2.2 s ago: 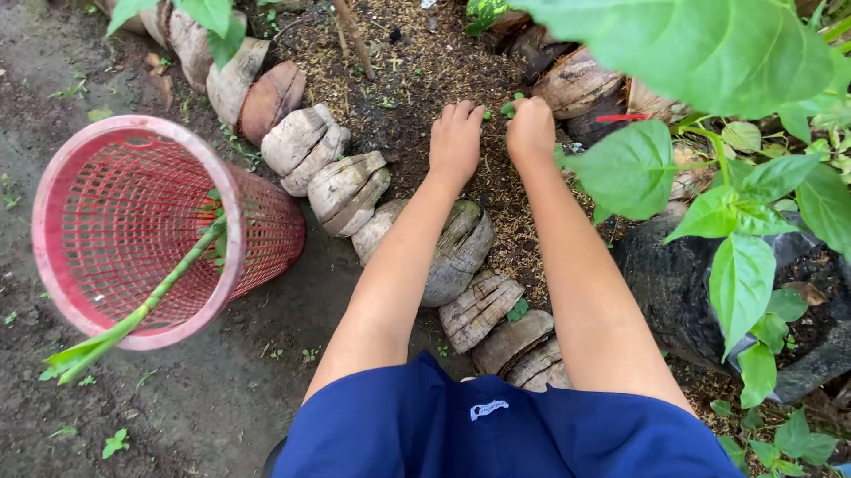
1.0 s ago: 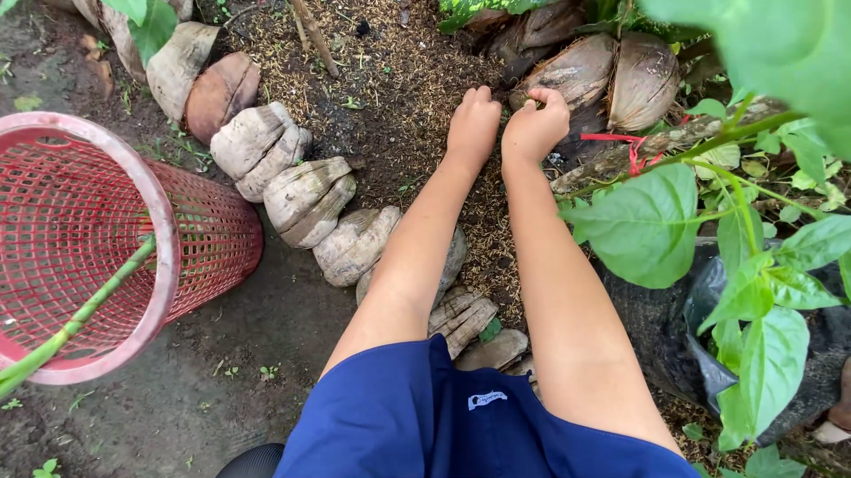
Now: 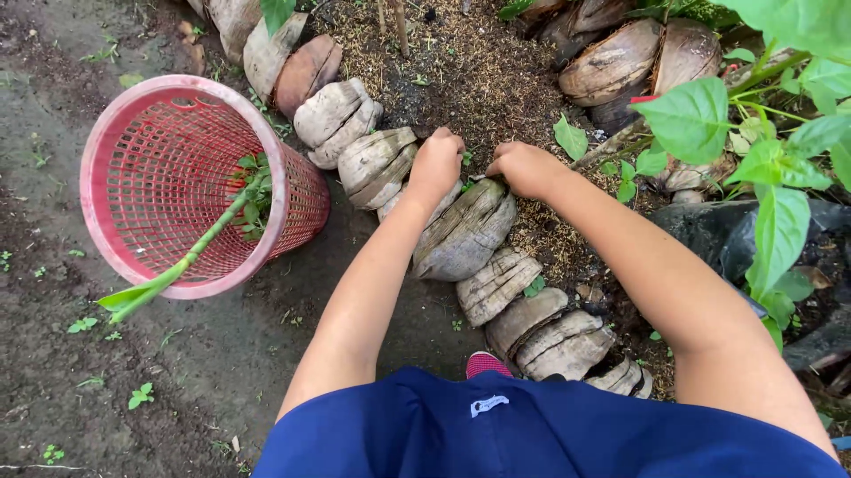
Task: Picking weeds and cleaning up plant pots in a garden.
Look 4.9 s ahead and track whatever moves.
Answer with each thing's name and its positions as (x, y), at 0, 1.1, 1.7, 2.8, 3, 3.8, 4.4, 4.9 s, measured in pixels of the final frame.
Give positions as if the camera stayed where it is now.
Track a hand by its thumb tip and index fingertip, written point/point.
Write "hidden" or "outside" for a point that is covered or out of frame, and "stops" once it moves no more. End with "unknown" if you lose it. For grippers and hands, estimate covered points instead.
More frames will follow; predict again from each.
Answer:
pink plastic mesh basket: (202, 189) (202, 189) (202, 189) (202, 189) (202, 189) (182, 161) (219, 181) (70, 89)
left hand: (458, 157)/(461, 152) (444, 158)/(443, 149) (446, 165)/(450, 161) (185, 131)/(181, 121) (211, 202)/(206, 193) (187, 209)/(159, 180) (147, 257)/(129, 257) outside
right hand: (512, 179)/(488, 175) (468, 155)/(469, 142) (508, 173)/(495, 172) (191, 128)/(192, 112) (179, 186)/(212, 172) (244, 129)/(245, 84) (228, 115)/(237, 87) outside

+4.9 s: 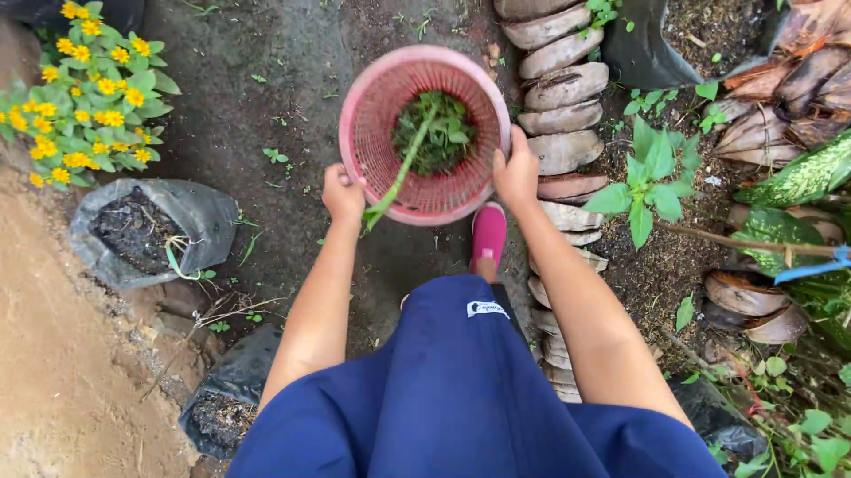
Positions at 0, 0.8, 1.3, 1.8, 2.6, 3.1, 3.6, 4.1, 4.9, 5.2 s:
pink plastic mesh basket: (425, 135) (399, 52) (387, 41) stops
leafy green weed clump: (602, 12) (602, 12) (602, 12) (576, 17) outside outside hidden hidden hidden hidden
small weed sprig: hidden hidden hidden hidden hidden hidden hidden hidden outside (427, 28)
left hand: (362, 179)/(348, 168) (340, 90)/(316, 69) (515, 3)/outside (571, 18)/outside (591, 2)/outside outside (425, 36)/outside outside (456, 23)/outside (420, 39)/(420, 24)
right hand: (499, 150)/(512, 123) (467, 44)/(478, 14) (568, 33)/(579, 1) (597, 17)/(595, 15) outside (531, 9)/outside (592, 25)/(594, 22) unknown

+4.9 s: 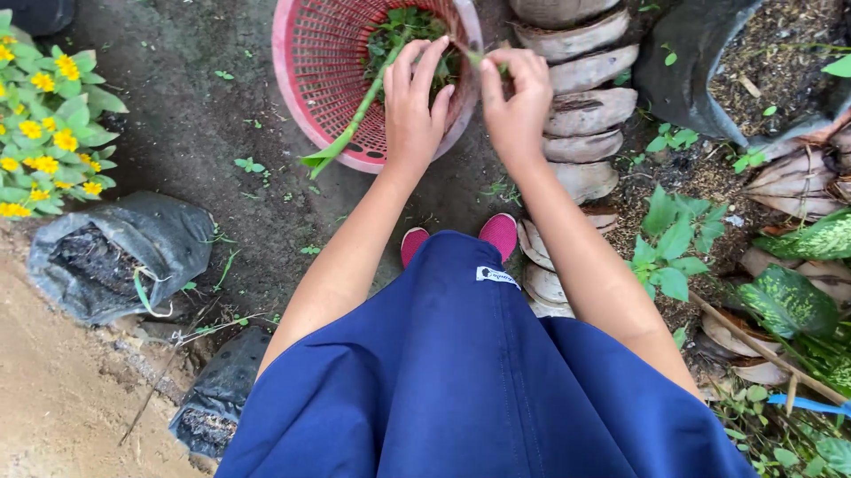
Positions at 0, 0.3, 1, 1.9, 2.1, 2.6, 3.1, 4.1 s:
small weed sprig: (476, 58) (411, 92) hidden hidden hidden hidden hidden hidden
small green weed: hidden hidden outside (489, 70) (420, 95) hidden hidden hidden
left hand: (448, 89)/(439, 37) (405, 97)/(404, 83) (396, 57)/(393, 26) (439, 99)/(421, 53) (403, 105)/(404, 92) (435, 92)/(444, 45) (425, 90)/(430, 44) (616, 140)/(637, 119)
right hand: (490, 62)/(493, 63) (423, 88)/(427, 80) outside (453, 81)/(457, 77) (433, 106)/(443, 88) (648, 69)/(662, 56) unknown

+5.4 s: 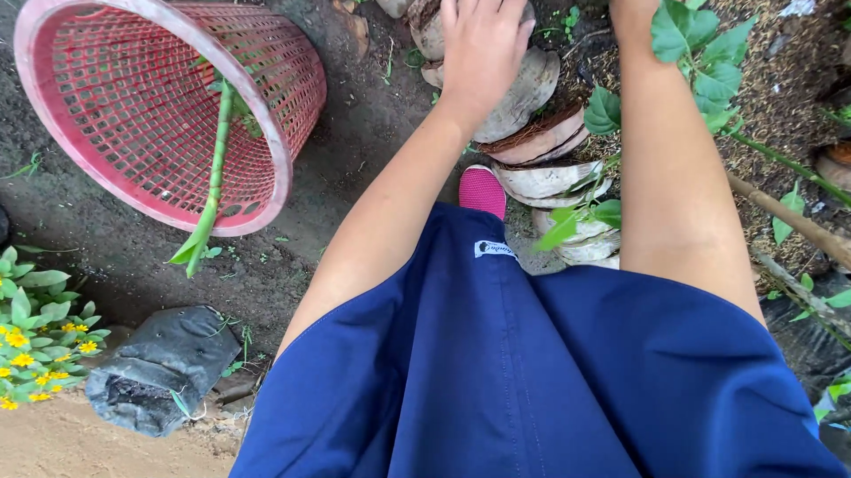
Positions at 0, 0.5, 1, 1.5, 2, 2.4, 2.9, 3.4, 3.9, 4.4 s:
round-leaved weed cluster: hidden outside (561, 3) (308, 76) hidden hidden hidden hidden hidden hidden

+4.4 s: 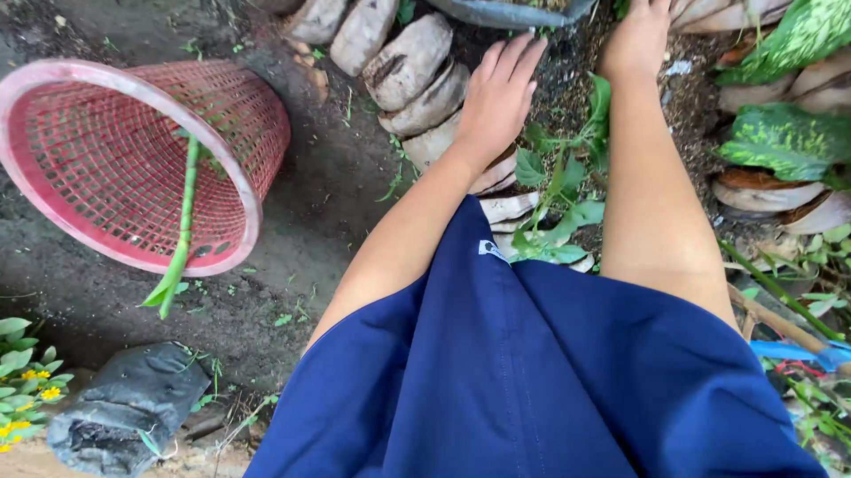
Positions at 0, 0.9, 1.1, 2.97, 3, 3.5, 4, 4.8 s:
broad-leaved green weed: (621, 8) hidden hidden hidden hidden hidden hidden (103, 242)
left hand: (532, 90)/(541, 41) (547, 88)/(567, 41) (550, 91)/(568, 39) (526, 87)/(547, 34) (524, 88)/(545, 35) (521, 79)/(538, 29) (495, 111)/(509, 67) (141, 269)/(90, 244)
right hand: (638, 24)/outside (636, 11)/outside (653, 9)/outside (621, 7)/(619, 11) (620, 15)/(618, 18) unknown

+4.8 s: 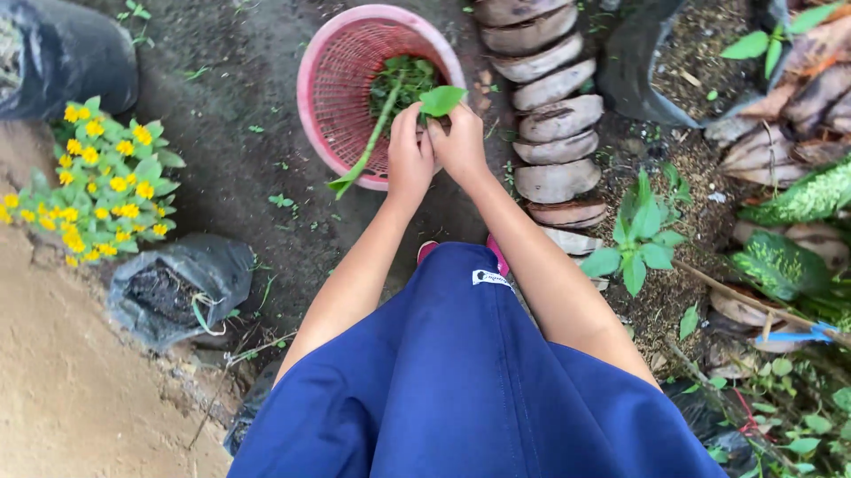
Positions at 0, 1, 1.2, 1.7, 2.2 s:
pink plastic mesh basket: (382, 96) (388, 102) (394, 102) (376, 151) (357, 156)
left hand: (425, 133)/(418, 102) (339, 164)/(312, 145) (341, 166)/(312, 155) (343, 222)/(330, 219) (342, 234)/(335, 230)
right hand: (432, 118)/(429, 100) (450, 118)/(468, 93) (455, 115)/(465, 97) (426, 138)/(426, 118) (401, 135)/(395, 115)

